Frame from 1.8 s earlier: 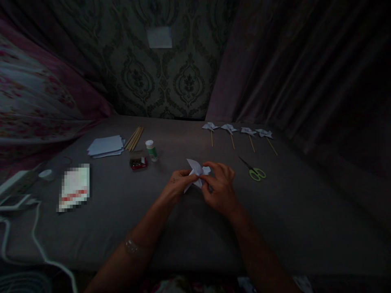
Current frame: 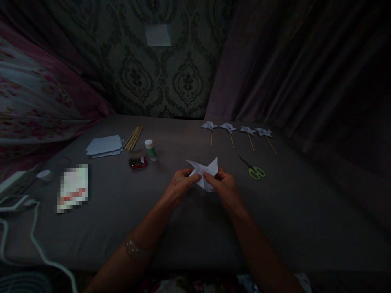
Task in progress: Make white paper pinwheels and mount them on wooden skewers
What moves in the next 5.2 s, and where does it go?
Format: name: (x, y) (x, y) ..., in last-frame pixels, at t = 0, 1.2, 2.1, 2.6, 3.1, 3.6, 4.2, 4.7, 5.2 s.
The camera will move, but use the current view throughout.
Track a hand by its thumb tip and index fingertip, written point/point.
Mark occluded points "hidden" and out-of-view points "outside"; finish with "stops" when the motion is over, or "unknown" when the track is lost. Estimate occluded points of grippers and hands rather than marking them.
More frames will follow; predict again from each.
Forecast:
white paper pinwheel: (202, 174) (203, 173) (201, 174) (130, 169) (109, 175) stops
left hand: (202, 177)/(203, 175) (202, 176)/(202, 176) (200, 177)/(201, 177) (133, 170)/(131, 168) (110, 178)/(108, 178) stops
right hand: (204, 174)/(203, 173) (203, 173)/(203, 172) (201, 174)/(200, 172) (195, 177)/(194, 178) (155, 181)/(155, 183) (134, 164)/(135, 166) (132, 168)/(135, 164) (134, 164)/(137, 164) (164, 175)/(163, 177)

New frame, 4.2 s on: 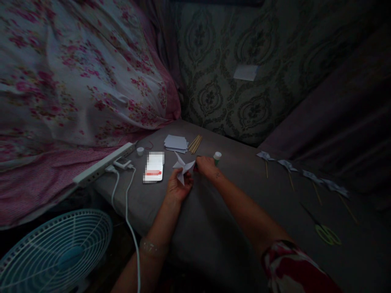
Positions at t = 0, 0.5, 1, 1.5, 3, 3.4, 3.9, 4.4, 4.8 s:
white paper pinwheel: (184, 168) (184, 168) (185, 167) (186, 168) (208, 171) (253, 176) (250, 181) (255, 185) (256, 185)
small metal thumbtack: hidden hidden hidden (219, 184) hidden (269, 185) (262, 186) stops
left hand: (184, 170)/(183, 169) (183, 170)/(183, 169) (185, 169)/(184, 169) (186, 170)/(185, 169) (205, 172)/(204, 168) (250, 176)/(246, 176) (249, 182)/(246, 182) (254, 188)/(253, 187) (255, 188)/(254, 188)
right hand: (196, 167)/(197, 164) (200, 165)/(200, 166) (221, 185)/(218, 186) (224, 186)/(220, 185) (243, 188)/(241, 187) (271, 185)/(266, 185) (266, 187)/(262, 187) (260, 188)/(256, 188) (262, 189)/(259, 189)

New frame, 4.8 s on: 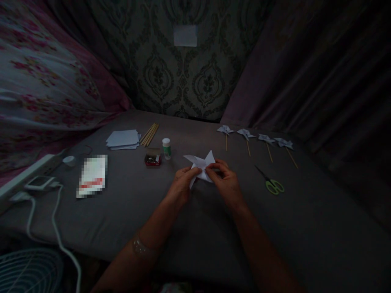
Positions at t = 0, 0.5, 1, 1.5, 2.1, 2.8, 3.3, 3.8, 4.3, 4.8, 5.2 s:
right hand: (207, 170)/(206, 169) (209, 168)/(209, 169) (207, 171)/(207, 171) (207, 170)/(207, 171) (208, 171)/(207, 172) (207, 170)/(207, 172) (206, 169)/(207, 170) (208, 169)/(208, 169) (208, 169)/(216, 161) (207, 169)/(207, 166) (207, 170)/(205, 169)

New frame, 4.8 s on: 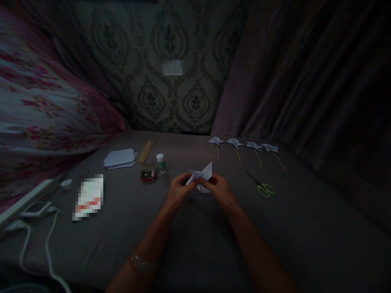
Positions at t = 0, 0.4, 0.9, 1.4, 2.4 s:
right hand: (199, 179)/(199, 177) (199, 180)/(199, 179) (197, 182)/(198, 182) stops

